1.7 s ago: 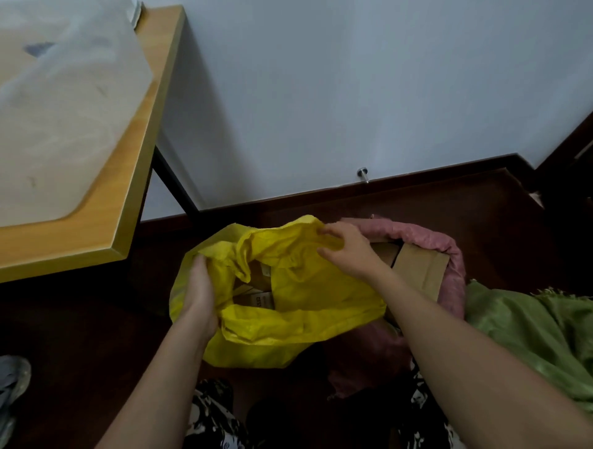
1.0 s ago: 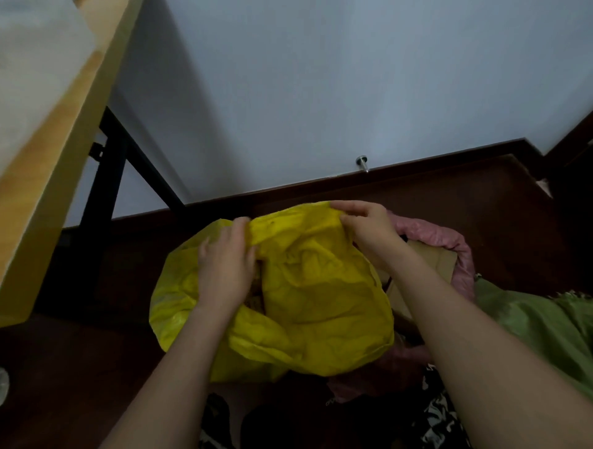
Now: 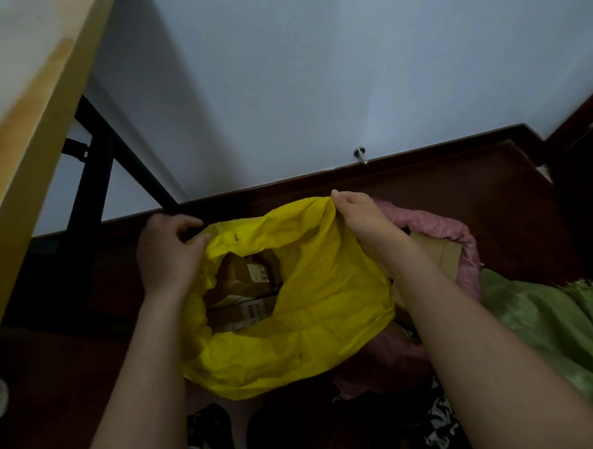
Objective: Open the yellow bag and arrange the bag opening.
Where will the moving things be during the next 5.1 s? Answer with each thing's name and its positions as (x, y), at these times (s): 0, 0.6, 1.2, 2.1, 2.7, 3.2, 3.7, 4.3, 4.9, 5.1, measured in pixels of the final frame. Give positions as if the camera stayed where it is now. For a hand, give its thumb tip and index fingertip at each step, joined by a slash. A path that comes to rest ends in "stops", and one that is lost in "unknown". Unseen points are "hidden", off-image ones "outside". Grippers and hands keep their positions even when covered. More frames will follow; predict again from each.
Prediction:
yellow woven bag: (281, 296) (270, 301) (257, 302) (254, 298) (253, 306) (259, 308) (259, 314) (257, 310) (265, 318) (267, 320)
left hand: (210, 229)/(202, 220) (215, 216)/(220, 235) (267, 222)/(263, 193) (215, 220)/(220, 226) (237, 234)/(238, 240) (264, 259)/(245, 223) (216, 241)/(218, 232) (217, 238)/(221, 240) (209, 244)/(227, 231) (235, 259)/(233, 240)
right hand: (331, 189)/(328, 215) (307, 269)/(312, 214) (316, 204)/(302, 216) (324, 206)/(318, 212) (330, 237)/(328, 237) (275, 225)/(270, 225) (304, 216)/(288, 216) (268, 245)/(277, 238) (268, 246)/(264, 235) (282, 259)/(277, 248)

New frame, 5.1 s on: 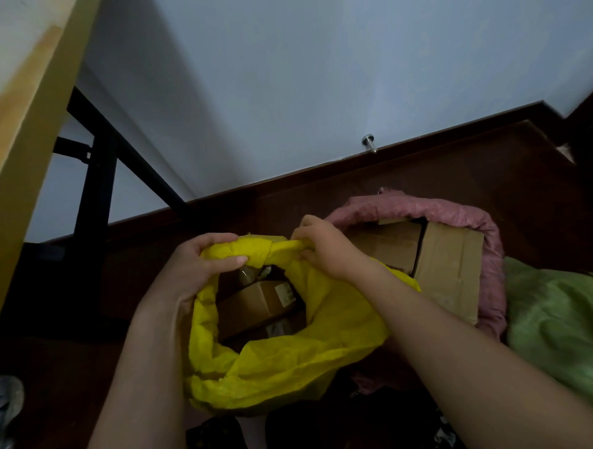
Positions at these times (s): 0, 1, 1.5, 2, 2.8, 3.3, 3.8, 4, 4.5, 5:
yellow woven bag: (283, 319) (258, 309) (265, 301) (257, 290) (249, 287) (254, 287) (259, 286) (259, 287) (257, 276) (262, 285)
left hand: (247, 258)/(244, 238) (251, 222)/(257, 226) (265, 217)/(268, 236) (306, 249)/(278, 237) (261, 324)/(248, 325) (233, 311)/(172, 354) (208, 303)/(204, 303) (184, 306)/(193, 297) (188, 256)/(172, 271) (187, 284)/(197, 285)
right hand: (295, 256)/(290, 244) (312, 247)/(296, 238) (302, 258)/(320, 228) (327, 257)/(325, 255) (326, 245)/(323, 255) (331, 260)/(336, 260) (343, 261)/(349, 263) (353, 263)/(349, 264) (319, 236)/(334, 244) (345, 234)/(340, 249)

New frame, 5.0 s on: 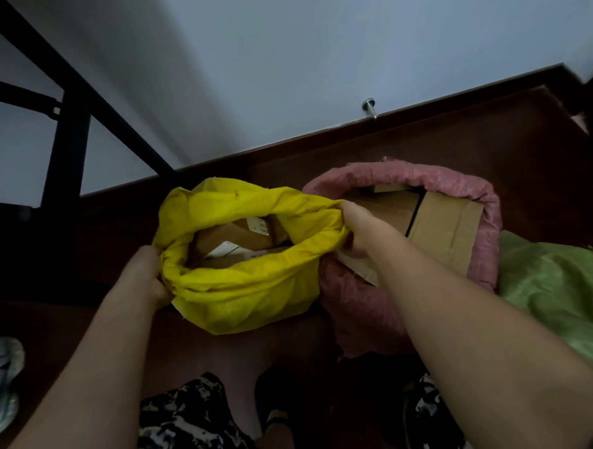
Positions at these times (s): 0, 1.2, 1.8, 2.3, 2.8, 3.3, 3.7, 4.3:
yellow woven bag: (246, 253) (243, 256) (242, 263) (252, 274) (252, 285) (251, 284) (250, 291) (249, 289)
left hand: (167, 250)/(179, 252) (158, 198)/(158, 205) (169, 203)/(169, 193) (196, 188)/(200, 209) (204, 209)/(194, 192) (210, 190)/(216, 198) (200, 194)/(196, 198) (189, 195)/(188, 203)
right hand: (334, 202)/(330, 218) (288, 160)/(287, 160) (262, 180)/(260, 179) (249, 170)/(263, 177) (245, 198)/(251, 201) (278, 213)/(272, 198) (278, 195)/(276, 185) (291, 216)/(289, 212)

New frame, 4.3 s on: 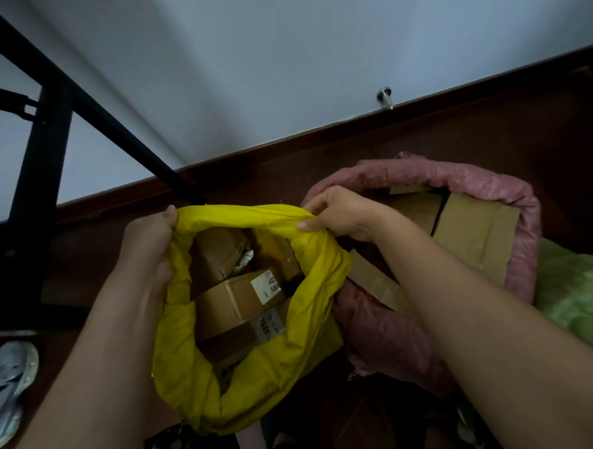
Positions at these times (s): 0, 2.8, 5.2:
yellow woven bag: (248, 313) (233, 283) (228, 275)
left hand: (178, 205)/(179, 213) (153, 345)/(171, 317) (133, 327)/(127, 333)
right hand: (296, 228)/(294, 223) (340, 280)/(326, 269) (338, 239)/(342, 230)

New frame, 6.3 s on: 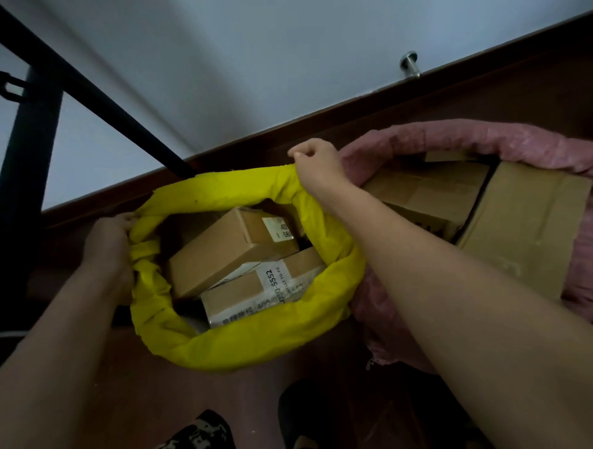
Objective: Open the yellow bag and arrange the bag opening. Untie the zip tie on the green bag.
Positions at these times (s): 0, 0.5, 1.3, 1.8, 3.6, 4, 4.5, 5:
yellow woven bag: (245, 266) (238, 277) (235, 300) (240, 270) (221, 225) (216, 220) (215, 211) (215, 211)
left hand: (145, 225)/(157, 217) (145, 215)/(157, 214) (184, 194)/(190, 204) (176, 260)/(136, 214) (195, 336)/(145, 293) (238, 302)/(256, 247) (557, 234)/(562, 214) (557, 264)/(562, 248)
right hand: (300, 155)/(289, 153) (256, 181)/(242, 173) (265, 174)/(263, 174) (272, 224)/(264, 186) (287, 303)/(294, 268) (341, 280)/(330, 249) (561, 238)/(543, 215) outside

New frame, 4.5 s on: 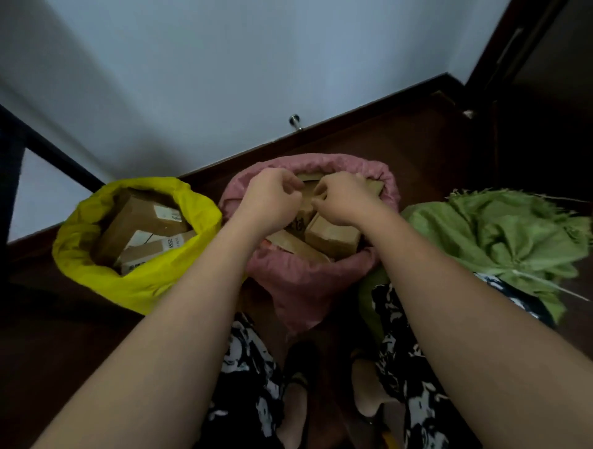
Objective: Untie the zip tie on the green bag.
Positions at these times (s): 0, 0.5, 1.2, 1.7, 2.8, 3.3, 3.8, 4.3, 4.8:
green woven bag: (482, 255) (482, 255) (482, 255) (544, 266) (514, 271) stops
white zip tie: (528, 277) (528, 277) (528, 277) (523, 270) (461, 232) (459, 230) (460, 231) stops
left hand: (291, 188)/(301, 183) (305, 205)/(313, 200) (463, 249)/(466, 241) (491, 272)/(480, 270) (426, 240)/(430, 235) (425, 240)/(436, 230) (424, 242)/(433, 231) (432, 231)/(437, 229) (422, 237)/(425, 233)
right hand: (314, 196)/(316, 191) (340, 171)/(334, 162) (478, 223)/(479, 219) (475, 218)/(470, 216) (436, 240)/(440, 231) (436, 234)/(438, 230) (433, 236)/(432, 232) (434, 234)/(432, 233) (436, 234)/(436, 237)

